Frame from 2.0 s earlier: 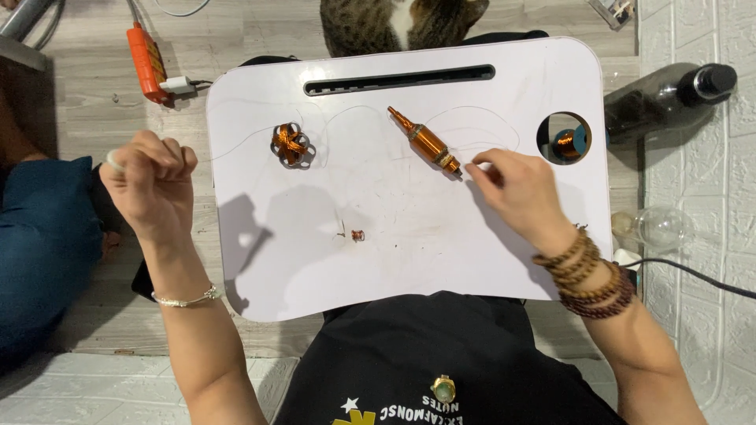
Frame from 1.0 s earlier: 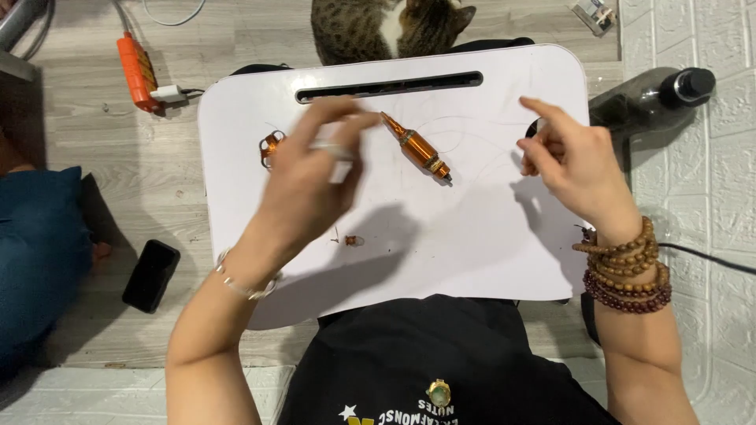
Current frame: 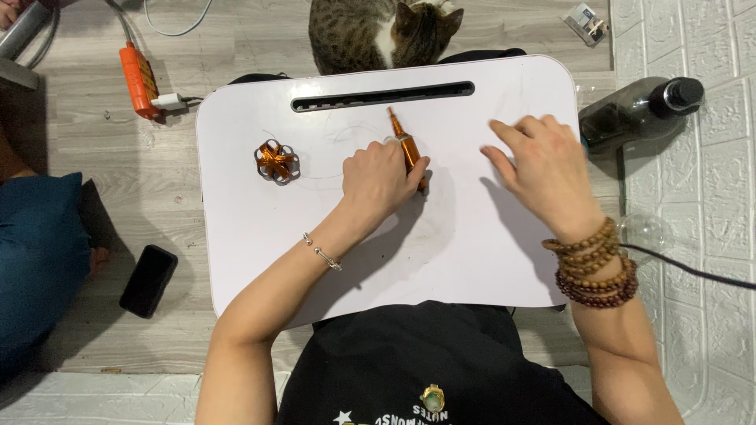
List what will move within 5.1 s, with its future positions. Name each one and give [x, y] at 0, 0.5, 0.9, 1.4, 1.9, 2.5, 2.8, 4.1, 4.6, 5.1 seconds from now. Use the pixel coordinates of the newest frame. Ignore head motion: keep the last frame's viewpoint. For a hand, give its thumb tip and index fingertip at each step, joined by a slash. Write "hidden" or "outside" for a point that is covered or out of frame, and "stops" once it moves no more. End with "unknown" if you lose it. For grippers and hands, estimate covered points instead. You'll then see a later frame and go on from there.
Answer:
copper-wound spindle rotor: [409, 151] [419, 149] [410, 146] [396, 142] [389, 143] [390, 144] [389, 143] [389, 130] stops
thin copper wire strand: [455, 136] [346, 138] [450, 151] [493, 136] [482, 151] [414, 150] [454, 139] [503, 111] [500, 125] [500, 131]
left hand: [424, 162]/[391, 170] [415, 164]/[399, 148] [405, 162]/[389, 150] [392, 156]/[368, 152] [381, 158]/[364, 145] [380, 162]/[369, 139] [379, 158]/[367, 138] [289, 129]/[292, 131] [332, 138]/[332, 133] [381, 143]/[390, 124]
right hand: [490, 151]/[490, 132] [425, 164]/[432, 165] [470, 148]/[467, 144] [600, 113]/[601, 114] [579, 154]/[639, 77] [416, 154]/[416, 154] [482, 142]/[482, 141] [675, 100]/[673, 109] unknown

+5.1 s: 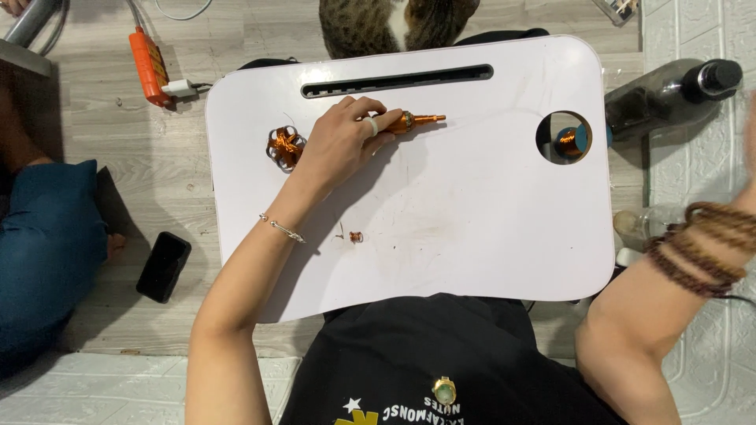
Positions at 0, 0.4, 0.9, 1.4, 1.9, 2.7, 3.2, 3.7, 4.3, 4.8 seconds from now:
copper-wound spindle rotor: [397, 122] [394, 122] [372, 120] [376, 117] [371, 121] [374, 122] stops
thin copper wire strand: [514, 118] [518, 118] [466, 106] [472, 111] [419, 112] [428, 113] [447, 107] [471, 102] [494, 98] [524, 93]
left hand: [387, 131]/[397, 111] [386, 135]/[393, 111] [362, 136]/[364, 111] [399, 123]/[404, 111] [412, 115]/[411, 112] [417, 126]/[403, 126] stops
right hand: [731, 98]/[729, 112] [434, 128]/[436, 102] [512, 107]/[511, 108] [530, 107]/[529, 109] [422, 113]/[420, 110] [447, 109]/[450, 112] [479, 102]/[483, 107] [530, 91]/[534, 101] [580, 80]/[581, 88] [657, 70]/[652, 77]

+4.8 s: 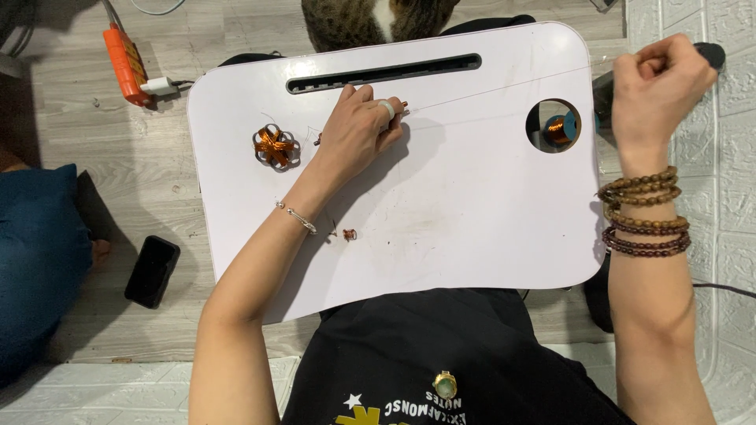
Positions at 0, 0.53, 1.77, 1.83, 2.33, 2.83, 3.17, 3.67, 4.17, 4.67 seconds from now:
copper-wound spindle rotor: [363, 123] [360, 120] [351, 124] stops
thin copper wire strand: [508, 86] [512, 83] hidden hidden [504, 81] [395, 113] [397, 113] [414, 102] [440, 96] [486, 84]
left hand: [396, 121]/[389, 123] [395, 112]/[395, 109] [385, 120]/[385, 120] [386, 120]/[385, 121] [381, 120]/[381, 124] [388, 120]/[378, 121] [384, 123]/[377, 124] [379, 120]/[377, 118] stops
right hand: [637, 60]/[633, 67] [650, 58]/[652, 70] unknown

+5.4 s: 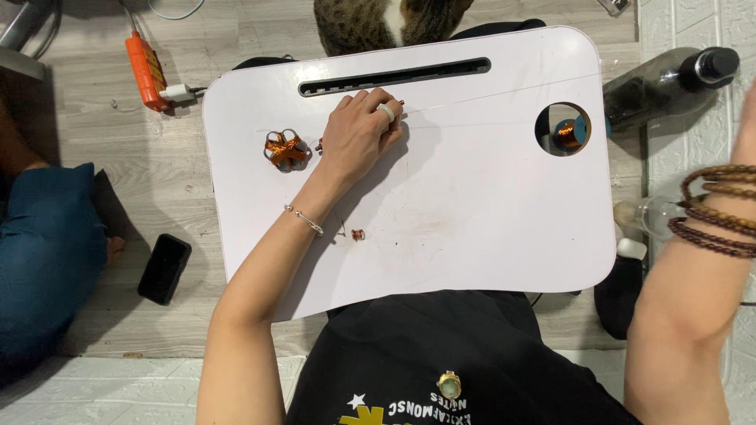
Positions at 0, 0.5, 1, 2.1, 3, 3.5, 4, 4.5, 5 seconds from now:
thin copper wire strand: hidden hidden hidden [411, 110] [403, 113] [398, 112] [400, 113] [417, 106] [440, 98]
left hand: [401, 124]/[391, 126] [401, 123]/[393, 125] [392, 119]/[390, 115] [392, 119]/[388, 113] [392, 118]/[387, 114] [392, 121]/[389, 118] [394, 119]/[389, 113] [388, 119]/[387, 115] [386, 119]/[387, 116]

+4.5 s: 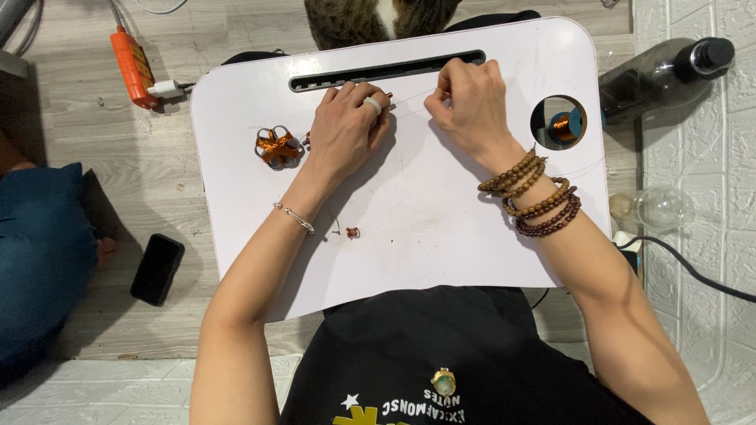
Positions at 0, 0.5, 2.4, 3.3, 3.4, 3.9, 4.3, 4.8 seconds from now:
copper-wound spindle rotor: [348, 118] [348, 119] [361, 126] [381, 123] [404, 118] [435, 121] stops
flower-shaped copper coil: [278, 145] [278, 145] [278, 145] [229, 170] [213, 174] [238, 180] stops
thin copper wire strand: [411, 99] [434, 90] hidden [297, 143] [297, 143] [516, 115] [544, 127] [529, 132]
left hand: [382, 113]/[381, 109] [380, 112]/[381, 109] [389, 121]/[382, 120] [250, 162]/[249, 158] [231, 161]/[232, 158] [409, 142]/[417, 112] [508, 138]/[501, 141] [392, 133]/[395, 140]
right hand: [439, 92]/[443, 92] [487, 76]/[489, 77] [690, 100]/[718, 60] [384, 134]/[388, 109] [403, 131]/[404, 97] [546, 117]/[548, 116] [576, 132]/[576, 129] [674, 137]/[675, 137]

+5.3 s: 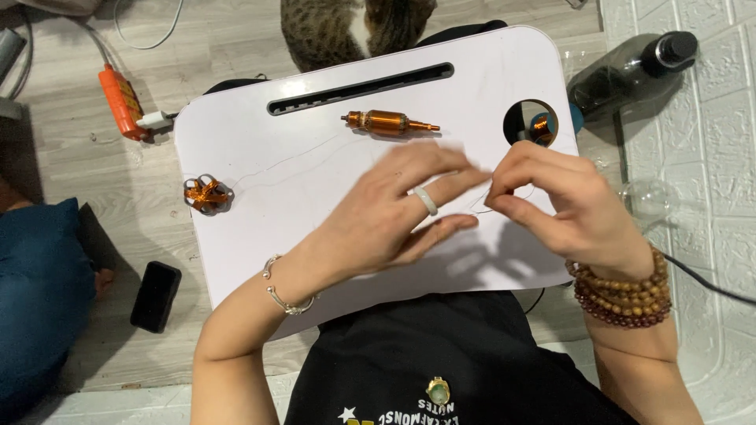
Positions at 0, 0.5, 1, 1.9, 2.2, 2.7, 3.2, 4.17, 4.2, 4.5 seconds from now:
thin copper wire strand: [482, 198] [442, 206] [456, 214] [462, 201] [461, 195] [460, 188] [470, 200] [430, 178] [430, 176] hidden
left hand: [474, 226]/[483, 177] [425, 193]/[430, 193] [445, 207]/[445, 206] [455, 225]/[460, 210] [450, 214]/[458, 202] [433, 203]/[444, 177] [469, 245]/[467, 185] [403, 180]/[404, 183] [405, 180]/[407, 183] [444, 227]/[459, 185]
right hand: [490, 203]/[490, 201] [467, 222]/[473, 203] [450, 243]/[470, 216] [468, 216]/[480, 195] [465, 201]/[472, 199] [472, 185]/[478, 179] [532, 162]/[523, 139] [443, 201]/[447, 191] [442, 198]/[446, 194] [451, 220]/[448, 209]

